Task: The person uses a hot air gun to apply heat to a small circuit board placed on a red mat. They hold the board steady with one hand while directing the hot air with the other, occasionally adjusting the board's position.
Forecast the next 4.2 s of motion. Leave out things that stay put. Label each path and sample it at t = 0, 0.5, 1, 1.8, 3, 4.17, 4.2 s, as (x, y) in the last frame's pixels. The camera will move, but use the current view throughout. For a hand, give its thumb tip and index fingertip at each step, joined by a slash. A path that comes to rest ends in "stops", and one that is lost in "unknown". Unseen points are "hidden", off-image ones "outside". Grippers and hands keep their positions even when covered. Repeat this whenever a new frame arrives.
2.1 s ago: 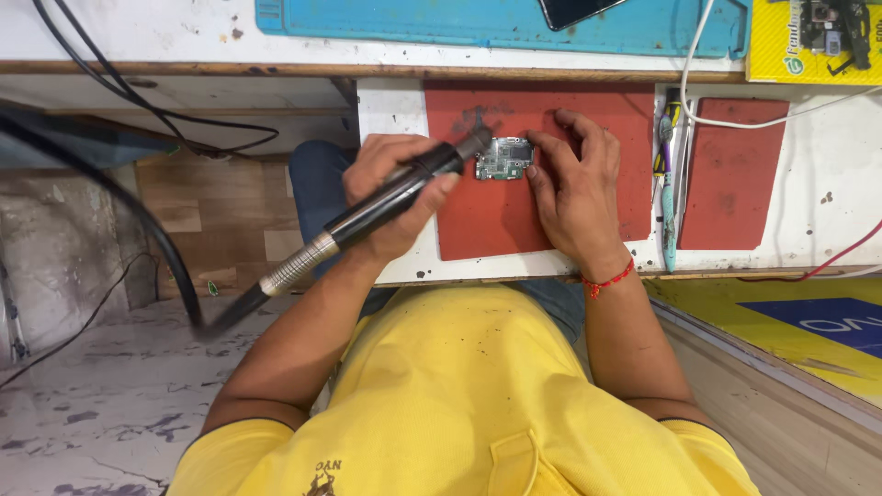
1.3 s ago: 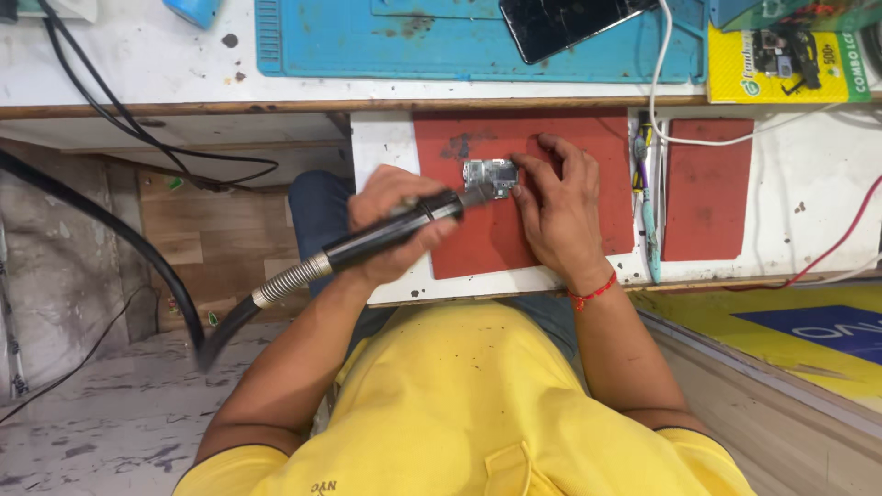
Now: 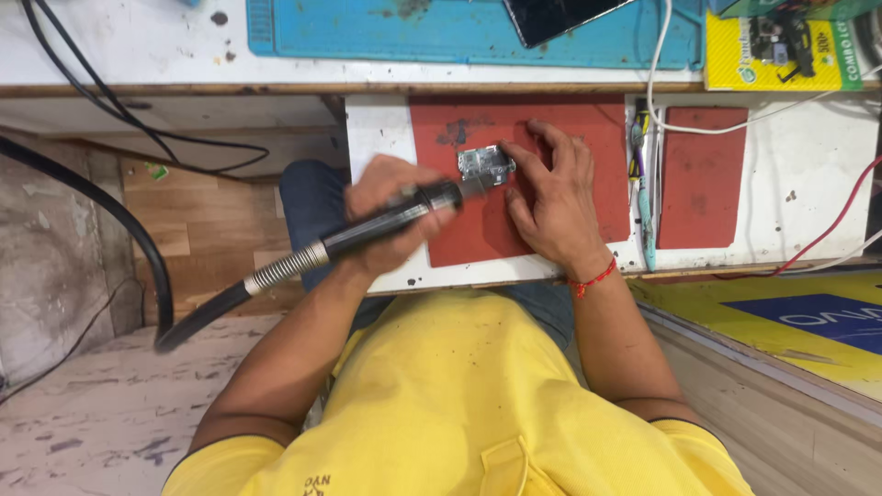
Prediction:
black hot air gun: (382, 225) (376, 218) (365, 211) (374, 236) (373, 230) (366, 218) (366, 217)
left hand: (445, 212)/(437, 188) (446, 194)/(433, 175) (426, 182)/(409, 164) (449, 227)/(437, 197) (446, 212)/(432, 183) (435, 198)/(411, 172) (430, 191)/(405, 166)
right hand: (512, 190)/(506, 146) (507, 191)/(513, 138) (518, 177)/(520, 137) (523, 172)/(519, 142) (508, 187)/(504, 153) (519, 174)/(518, 142) (521, 173)/(520, 141)

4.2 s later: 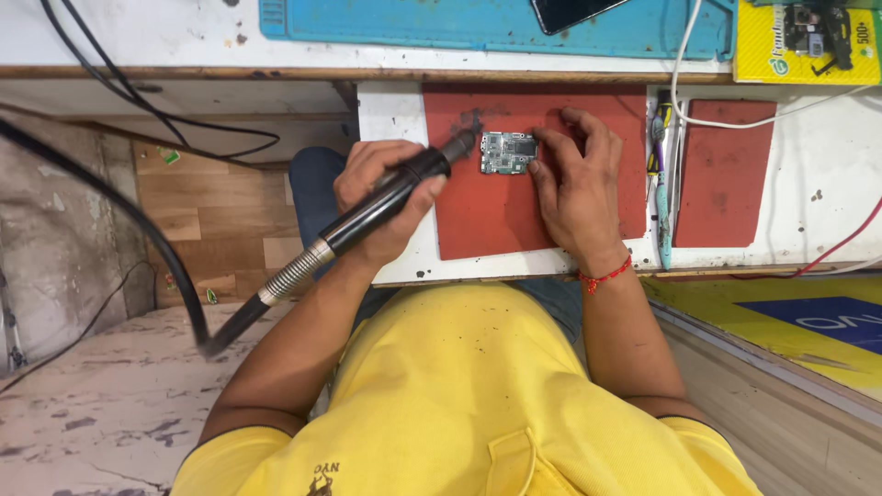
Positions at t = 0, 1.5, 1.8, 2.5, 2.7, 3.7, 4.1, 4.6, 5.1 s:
black hot air gun: (378, 208) (434, 235) (254, 71) outside outside stops
light blue toothbrush: (663, 205) (663, 205) (663, 205) (663, 205) (663, 205) (533, 157) (530, 160) (515, 169) (509, 178)
left hand: (442, 182)/(417, 156) (463, 240)/(450, 195) (242, 78)/(243, 49) outside (367, 33)/(363, 33) (490, 186)/(477, 142) (490, 185)/(477, 138) (492, 186)/(472, 148) (487, 185)/(470, 148)
right hand: (534, 165)/(535, 132) (511, 200)/(506, 164) (560, 156)/(612, 109) (551, 151)/(572, 119) (588, 150)/(607, 129) (546, 214)/(524, 163) (542, 209)/(519, 159) (534, 203)/(516, 161) (544, 204)/(514, 157)

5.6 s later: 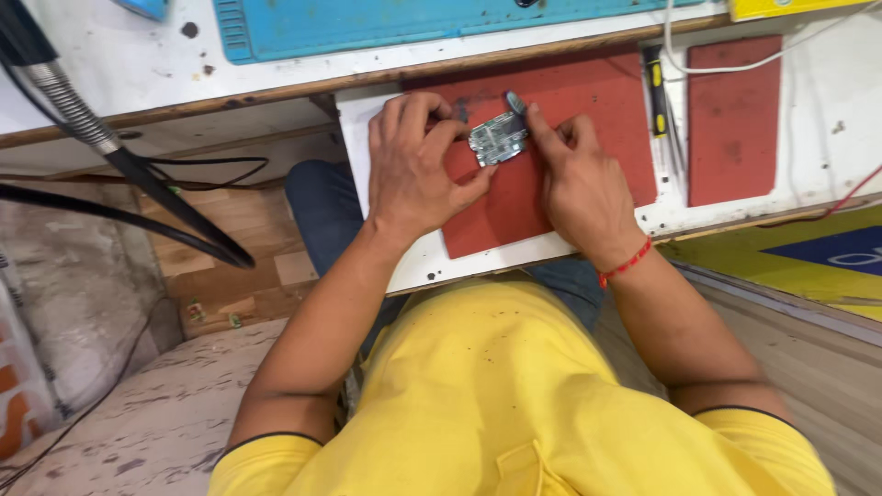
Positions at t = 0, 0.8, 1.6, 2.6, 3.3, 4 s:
light blue toothbrush: (531, 127) (520, 135) (504, 173) (527, 122) (528, 124) (520, 131)
left hand: (484, 173)/(462, 139) (485, 179)/(468, 138) (484, 175)/(457, 140) (494, 174)/(467, 139) (501, 175)/(483, 140) (502, 178)/(487, 134)
right hand: (550, 179)/(517, 135) (552, 175)/(520, 125) (551, 191)/(510, 151) (553, 168)/(525, 124) (562, 167)/(532, 123) (567, 182)/(530, 139)

